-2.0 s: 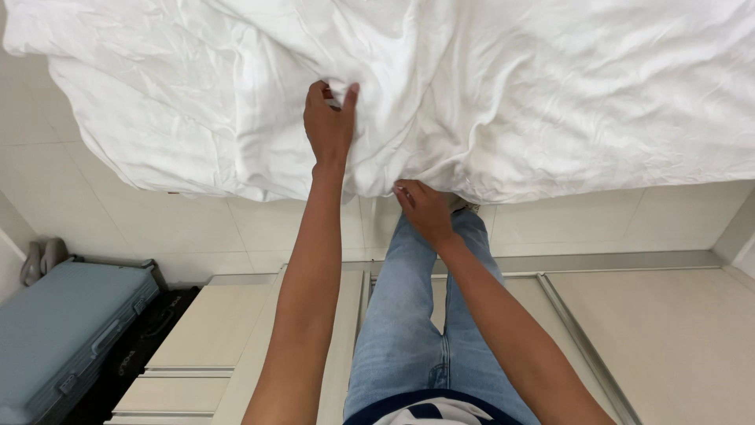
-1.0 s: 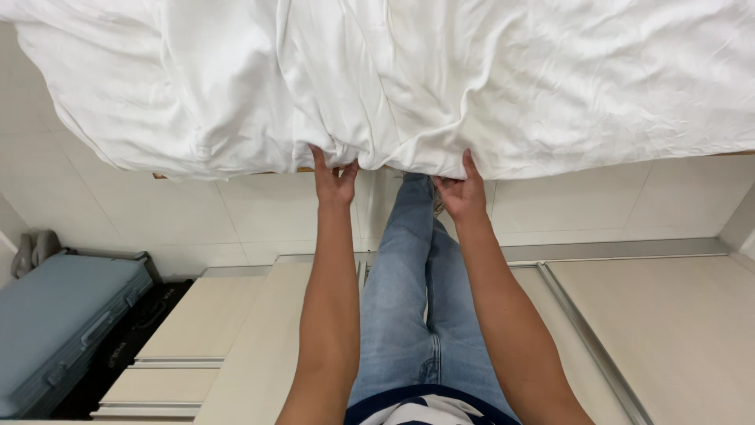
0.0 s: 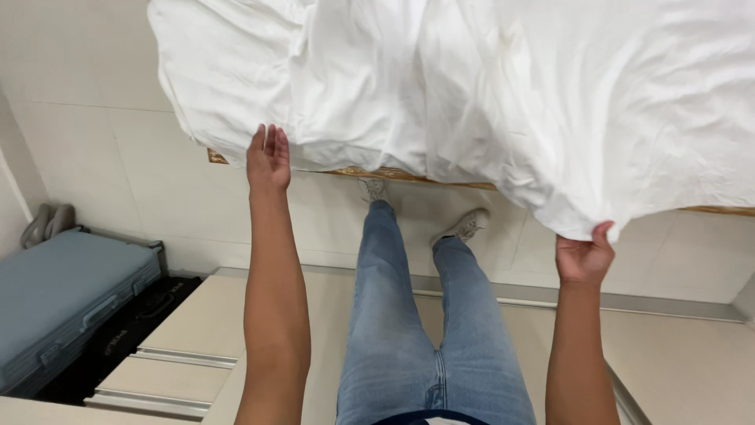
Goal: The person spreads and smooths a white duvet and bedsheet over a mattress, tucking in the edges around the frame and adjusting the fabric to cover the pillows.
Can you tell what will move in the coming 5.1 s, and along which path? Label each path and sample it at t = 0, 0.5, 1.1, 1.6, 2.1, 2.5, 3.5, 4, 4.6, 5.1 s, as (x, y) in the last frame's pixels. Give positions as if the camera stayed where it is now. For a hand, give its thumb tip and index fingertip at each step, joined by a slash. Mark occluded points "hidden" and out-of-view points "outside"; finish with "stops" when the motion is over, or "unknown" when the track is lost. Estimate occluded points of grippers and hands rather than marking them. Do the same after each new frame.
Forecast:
white duvet with cover: (454, 94) (425, 75) (414, 75) (417, 78) (412, 70) (413, 65) (405, 63) (409, 77) (395, 65) (369, 67)
left hand: (261, 128)/(265, 127) (281, 56)/(267, 85) (285, 99)/(282, 129) (247, 159)/(248, 165) (209, 153)/(189, 163) (266, 93)/(258, 93) unknown
right hand: (615, 214)/(601, 198) (481, 156)/(468, 179) (474, 192)/(471, 201) (424, 135)/(419, 144) (406, 195)/(403, 196) (440, 111)/(445, 115) (526, 12)/(537, 6) (430, 127)/(436, 104) (404, 126)/(408, 124) (360, 111)/(364, 109)

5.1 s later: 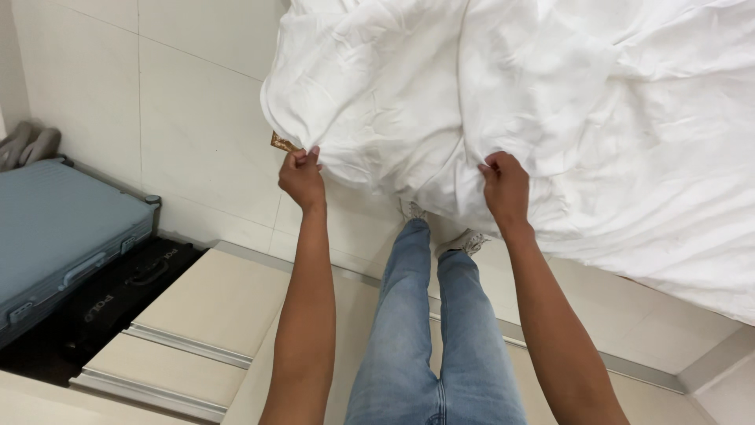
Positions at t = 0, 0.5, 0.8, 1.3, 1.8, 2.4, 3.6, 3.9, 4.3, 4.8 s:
white duvet with cover: (519, 128) (513, 102) (521, 112) (525, 126) (528, 149) (520, 161) (535, 167) (470, 107) (496, 122) (496, 147)
left hand: (313, 150)/(308, 151) (154, 38)/(161, 49) outside (324, 108)/(291, 129) (307, 95)/(295, 107) (323, 115)/(314, 126) (220, 147)/(236, 142) (122, 59)/(137, 50) (189, 104)/(202, 99) (177, 146)/(166, 126)
right hand: (487, 164)/(492, 162) (554, 140)/(562, 152) (649, 67)/(667, 62) (468, 200)/(465, 193) (491, 200)/(472, 209) (469, 246)/(475, 239) (502, 281)/(493, 267) (529, 290)/(513, 255) (535, 297)/(520, 274) (639, 362)/(632, 327)

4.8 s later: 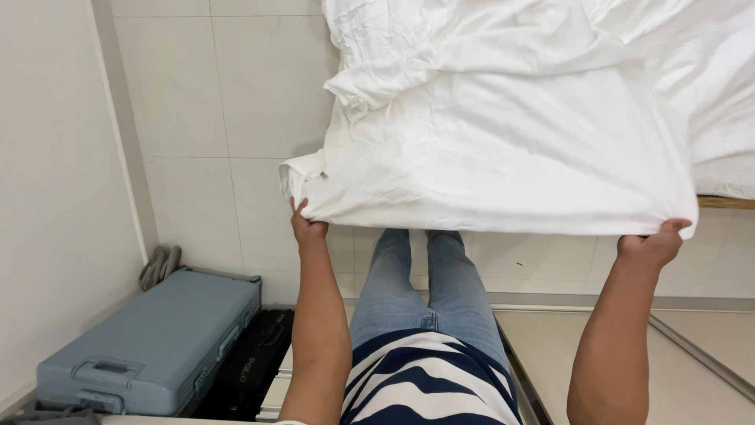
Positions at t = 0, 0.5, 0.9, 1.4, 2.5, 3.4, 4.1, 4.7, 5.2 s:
white duvet with cover: (519, 112) (510, 113) (525, 109) (563, 58) (622, 67) (667, 86) outside outside (710, 44)
left hand: (305, 196)/(290, 190) (228, 163)/(232, 160) (445, 188)/(450, 217) (421, 146)/(427, 141) (514, 157)/(514, 168) (600, 176)/(621, 174) (670, 75)/(680, 58) (732, 181)/(747, 133) (620, 171)/(647, 156)
right hand: (692, 216)/(675, 198) (645, 215)/(629, 202) (547, 223)/(538, 213) (600, 206)/(584, 202) outside outside unknown

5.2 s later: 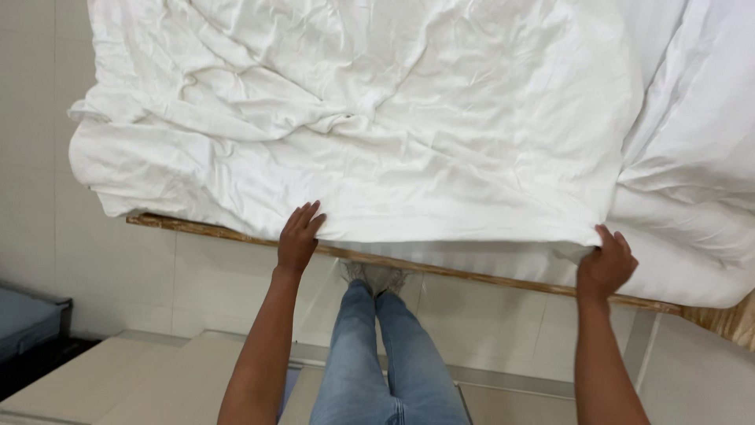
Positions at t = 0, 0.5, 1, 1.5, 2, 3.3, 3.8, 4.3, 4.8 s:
white duvet with cover: (354, 118) (362, 147) (349, 96) (333, 84) (306, 53) (332, 147) (277, 147) (242, 148) (294, 160)
left hand: (305, 227)/(324, 215) (305, 236)/(308, 239) (277, 199)/(292, 192) (267, 230)/(275, 227) (263, 169)/(287, 154) (247, 250)/(239, 245) (236, 180)/(277, 188) (152, 202)/(174, 193) (201, 248)/(201, 253)
right hand: (599, 253)/(600, 223) (364, 241)/(359, 221) (423, 231)/(400, 213) (432, 223)/(423, 210) (539, 185)/(507, 153) (317, 247)/(309, 213) (335, 229)/(328, 213) (337, 238)/(320, 208) (353, 242)/(341, 226)

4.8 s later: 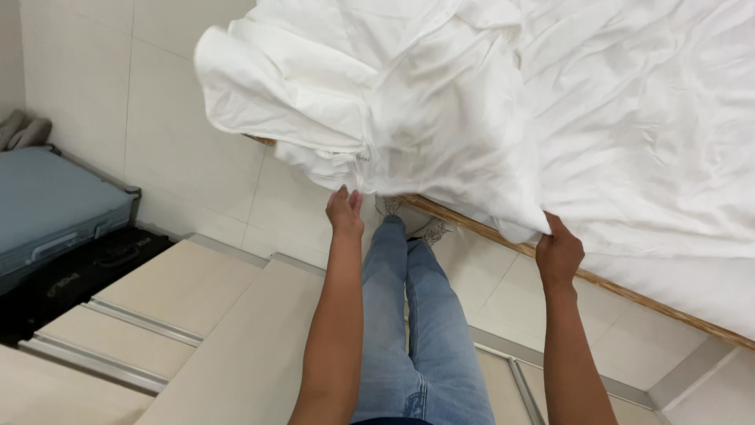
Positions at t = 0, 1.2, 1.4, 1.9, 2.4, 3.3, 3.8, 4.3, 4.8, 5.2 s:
white duvet with cover: (501, 112) (461, 115) (450, 111) (415, 82) (414, 64) (438, 64) (434, 60) (411, 52) (403, 60) (415, 76)
left hand: (343, 187)/(332, 189) (275, 188)/(270, 191) (283, 183)/(276, 186) (275, 186)/(281, 194) (282, 174)/(289, 177) (202, 167)/(213, 161) (241, 161)/(247, 162) (186, 139)/(203, 137) (203, 163)/(207, 162) (207, 164)/(212, 164)
right hand: (557, 237)/(544, 213) (541, 227)/(524, 204) (506, 217)/(508, 189) (256, 143)/(240, 125) (267, 93)/(250, 77) (492, 25)/(479, 16) (391, 40)/(420, 33) (289, 176)/(274, 159) (268, 169)/(253, 160) (293, 172)/(283, 164)

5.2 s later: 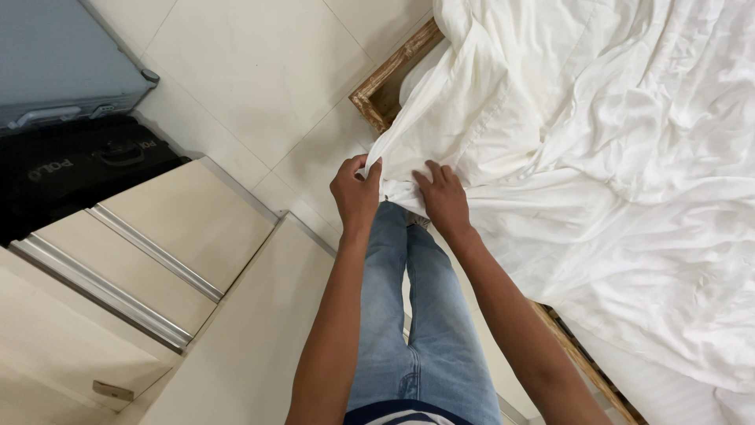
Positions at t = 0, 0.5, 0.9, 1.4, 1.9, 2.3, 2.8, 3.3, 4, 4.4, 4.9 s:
white duvet with cover: (596, 171) (597, 178) (602, 183) (603, 176) (611, 176) (585, 172) (562, 163) (571, 185) (723, 153) (657, 190) (610, 174)
left hand: (377, 161)/(374, 159) (372, 158)/(369, 153) (384, 169)/(373, 172) (374, 141)/(366, 161) (390, 168)/(380, 167) (408, 149)/(423, 155) (296, 155)/(309, 145) (326, 154)/(328, 145) outside (409, 59)/(406, 61) (415, 130)/(397, 125)
right hand: (423, 187)/(416, 175) (404, 176)/(393, 163) (538, 167)/(563, 152) (700, 170)/(727, 170) (518, 191)/(512, 186) (505, 214)/(488, 219) (507, 238)/(505, 229) (557, 268)/(549, 250) unknown

